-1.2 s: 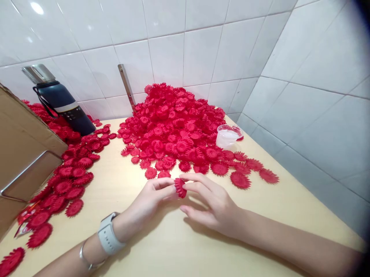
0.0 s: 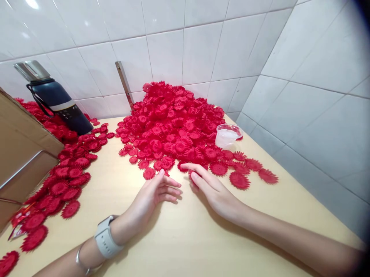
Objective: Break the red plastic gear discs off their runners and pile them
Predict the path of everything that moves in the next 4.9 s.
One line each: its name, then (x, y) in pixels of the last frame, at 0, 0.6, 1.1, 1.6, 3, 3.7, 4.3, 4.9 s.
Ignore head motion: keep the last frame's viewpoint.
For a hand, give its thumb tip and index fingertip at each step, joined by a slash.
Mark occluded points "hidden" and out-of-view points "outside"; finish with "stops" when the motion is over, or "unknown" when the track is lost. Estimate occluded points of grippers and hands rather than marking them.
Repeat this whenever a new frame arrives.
stack of red gear discs: (191, 174) (194, 180) (196, 181) (194, 185) (188, 182) (185, 183) (194, 180) (191, 183)
left hand: (163, 171)/(179, 186) (165, 170)/(182, 190) (173, 178)/(185, 195) (182, 188)/(188, 198) (175, 185)/(175, 185) (177, 183)/(178, 191) (178, 183)/(182, 197) (177, 182)/(182, 197)
right hand: (192, 172)/(182, 169) (188, 179)/(180, 172) (191, 175)/(183, 173) (188, 180)/(191, 189) (187, 185)/(180, 174) (185, 186)/(180, 178) (189, 178)/(180, 183) (189, 179)/(182, 188)

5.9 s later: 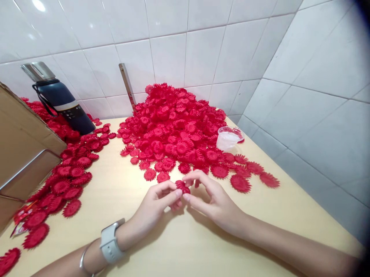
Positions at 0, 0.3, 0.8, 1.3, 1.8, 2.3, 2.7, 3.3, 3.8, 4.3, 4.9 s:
stack of red gear discs: (183, 188) (181, 192) (183, 193) (182, 187) (190, 180) (197, 184) (198, 184) (190, 192) (185, 187) (183, 190) (186, 195)
left hand: (184, 192)/(184, 201) (183, 190)/(185, 199) (184, 192)/(186, 202) (183, 191)/(185, 197) (180, 186)/(182, 187) (179, 186)/(182, 186) (182, 188)/(187, 196) (187, 197)/(189, 204) (182, 185)/(183, 193) (188, 194)/(189, 194) (188, 194)/(189, 199)
right hand: (186, 195)/(182, 186) (187, 192)/(181, 180) (187, 188)/(185, 181) (185, 186)/(184, 180) (188, 184)/(187, 174) (196, 178)/(191, 178) (195, 179)/(192, 178) (189, 203)/(175, 180) (189, 189)/(182, 179) (188, 189)/(186, 187) (187, 191)/(189, 188)

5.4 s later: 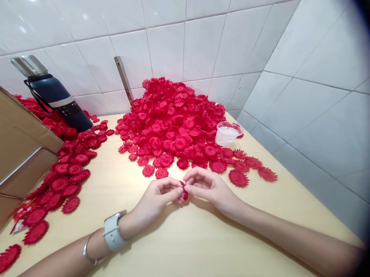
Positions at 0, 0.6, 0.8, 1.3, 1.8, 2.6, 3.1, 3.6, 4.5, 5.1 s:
left hand: (186, 191)/(187, 193) (188, 192)/(186, 194) (187, 192)/(186, 195) (183, 187)/(182, 190) (185, 191)/(187, 192) (185, 188)/(187, 191) (185, 191)/(185, 193) (183, 194)/(185, 197) (184, 198)/(186, 200) (185, 199)/(188, 201)
right hand: (185, 187)/(186, 183) (183, 189)/(185, 184) (185, 187)/(186, 183) (185, 185)/(189, 179) (185, 188)/(191, 181) (185, 186)/(189, 182) (185, 192)/(188, 185) (184, 192)/(189, 186) (185, 193)/(190, 190) (185, 192)/(190, 189)

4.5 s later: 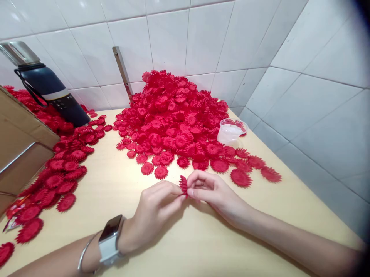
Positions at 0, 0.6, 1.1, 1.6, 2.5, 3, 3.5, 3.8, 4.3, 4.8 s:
left hand: (184, 198)/(187, 200) (186, 200)/(188, 201) (185, 199)/(188, 203) (185, 199)/(188, 205) (186, 200)/(188, 204) (186, 200)/(189, 205) (187, 203)/(190, 208) (187, 203)/(190, 208) (187, 201)/(192, 199) (182, 200)/(189, 205)
right hand: (186, 193)/(191, 190) (186, 192)/(191, 189) (187, 195)/(190, 190) (187, 194)/(191, 190) (190, 197)/(190, 191) (191, 199)/(190, 191) (194, 202)/(191, 193) (196, 204)/(191, 195) (194, 200)/(201, 190) (192, 203)/(199, 194)

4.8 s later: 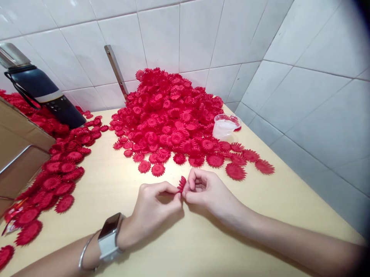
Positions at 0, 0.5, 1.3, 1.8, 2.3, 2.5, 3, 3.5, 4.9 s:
stack of red gear discs: (182, 185) (182, 183) (181, 184) (179, 183) (178, 180) (177, 181) (178, 183) (172, 183) (176, 185)
thin red gear disc: hidden hidden hidden hidden hidden hidden (185, 186) (212, 159) hidden
left hand: (178, 196)/(184, 200) (181, 194)/(185, 196) (182, 193)/(187, 195) (183, 191)/(185, 193) (179, 188)/(179, 190) (179, 188)/(179, 190) (175, 187)/(175, 190) (171, 186)/(171, 190) (177, 185)/(182, 191)
right hand: (187, 198)/(193, 190) (188, 194)/(196, 187) (188, 194)/(192, 185) (184, 193)/(189, 186) (180, 190)/(184, 191) (182, 185)/(186, 188) (187, 180)/(189, 183) (207, 147)/(209, 152) (176, 184)/(182, 189)

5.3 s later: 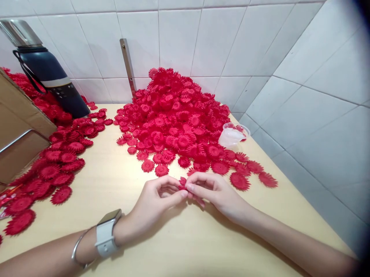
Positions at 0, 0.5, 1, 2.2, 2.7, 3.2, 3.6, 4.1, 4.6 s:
left hand: (189, 193)/(190, 193) (177, 189)/(178, 193) (186, 186)/(187, 187) (188, 192)/(191, 195) (189, 193)/(189, 195) (181, 188)/(180, 193) (187, 190)/(188, 193) (187, 191)/(193, 198) (189, 191)/(192, 193)
right hand: (186, 185)/(188, 194) (201, 170)/(205, 180) (202, 170)/(205, 175) (188, 188)/(191, 196) (188, 192)/(191, 197) (210, 169)/(212, 174) (187, 192)/(192, 197) (186, 190)/(189, 196) (189, 187)/(189, 195)

